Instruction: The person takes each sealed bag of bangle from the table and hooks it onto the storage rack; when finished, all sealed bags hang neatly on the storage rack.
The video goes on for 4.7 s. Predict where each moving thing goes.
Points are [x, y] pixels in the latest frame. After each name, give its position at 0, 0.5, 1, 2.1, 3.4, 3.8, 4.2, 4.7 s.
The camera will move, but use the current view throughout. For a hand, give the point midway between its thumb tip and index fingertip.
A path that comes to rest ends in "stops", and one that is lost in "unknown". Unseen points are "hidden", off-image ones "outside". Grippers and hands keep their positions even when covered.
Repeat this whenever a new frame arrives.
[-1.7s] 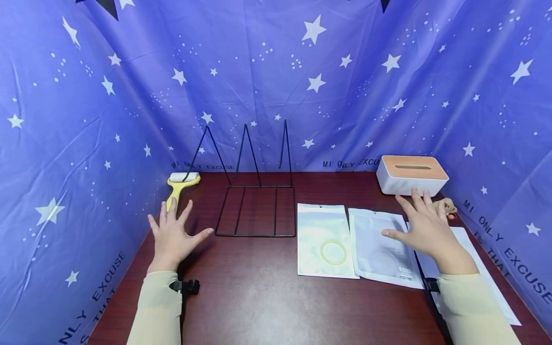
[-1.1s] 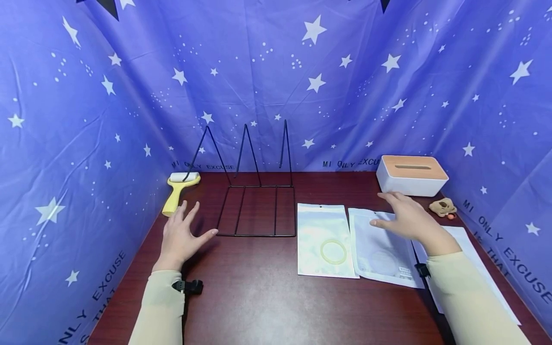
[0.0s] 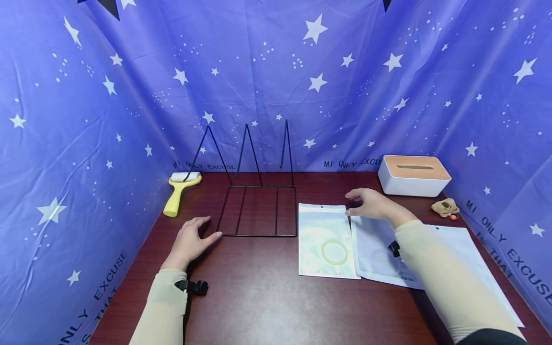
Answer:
sealed bag with yellow bangle: [326, 241] [326, 241] [326, 241] [326, 239] [322, 232] [319, 234] [316, 229] [311, 216]
right hand: [351, 205] [344, 209] [342, 210] [342, 204] [344, 191] [343, 192] [346, 194] [344, 189]

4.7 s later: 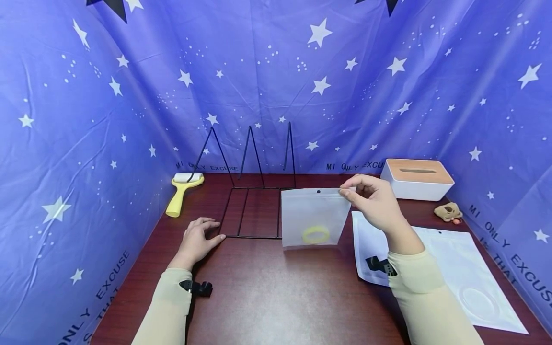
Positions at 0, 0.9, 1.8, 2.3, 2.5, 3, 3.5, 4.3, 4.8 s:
sealed bag with yellow bangle: [314, 218] [293, 212] [270, 216] [257, 215] [253, 216] [247, 215] [238, 213] [223, 212] [213, 212]
right hand: [347, 191] [324, 183] [299, 187] [285, 188] [281, 189] [276, 191] [270, 196] [251, 197] [240, 195]

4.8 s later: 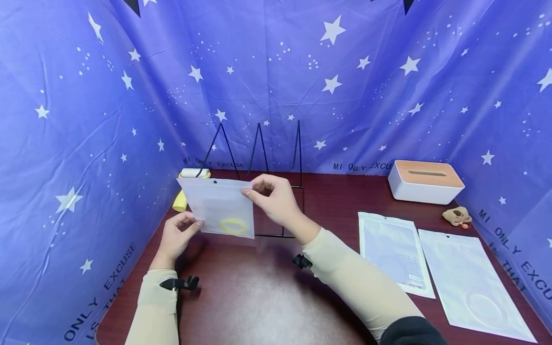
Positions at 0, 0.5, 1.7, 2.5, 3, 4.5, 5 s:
sealed bag with yellow bangle: [220, 208] [215, 207] [207, 202] [208, 196] [210, 190] [218, 167] [219, 167]
left hand: [203, 223] [198, 221] [188, 220] [193, 213] [194, 203] [201, 183] [201, 180]
right hand: [248, 192] [244, 190] [230, 184] [232, 178] [234, 171] [242, 146] [243, 145]

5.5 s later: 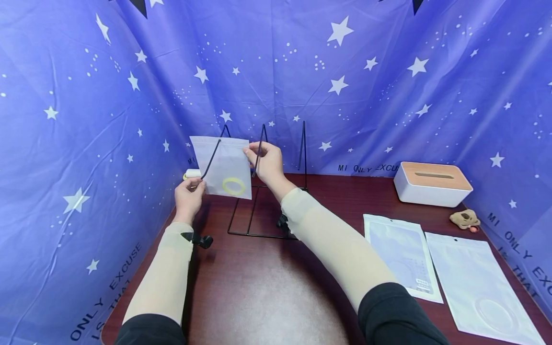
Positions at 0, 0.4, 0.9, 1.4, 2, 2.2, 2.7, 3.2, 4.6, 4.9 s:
left hand: [206, 181] [205, 181] [202, 186] [203, 195] [214, 207] [218, 211] [226, 219] [228, 223] [232, 228] [232, 229]
right hand: [248, 147] [251, 151] [262, 158] [291, 173] [322, 195] [334, 197] [367, 191] [399, 182] [418, 206] [417, 211]

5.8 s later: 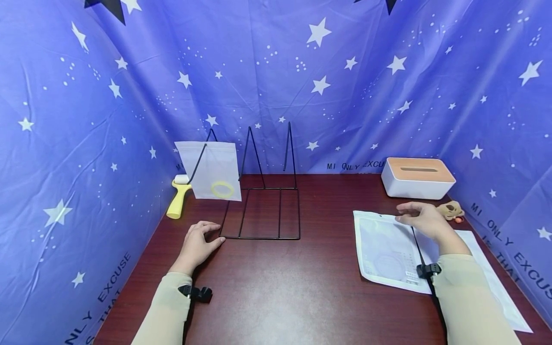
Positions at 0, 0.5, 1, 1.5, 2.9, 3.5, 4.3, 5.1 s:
right hand: [402, 213] [407, 219] [405, 221] [405, 220] [401, 221] [402, 215] [403, 205] [409, 199]

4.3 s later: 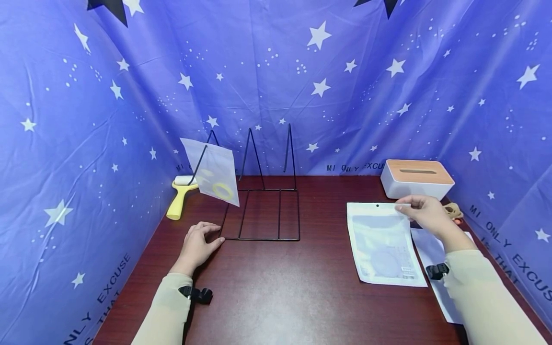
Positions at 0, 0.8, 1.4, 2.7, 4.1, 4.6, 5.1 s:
white-edged sealed bag with clear bangle: [383, 243] [383, 238] [381, 233] [370, 214] [342, 215] [330, 215] [313, 214]
right hand: [402, 206] [408, 200] [411, 197] [411, 187] [381, 185] [369, 184] [348, 184]

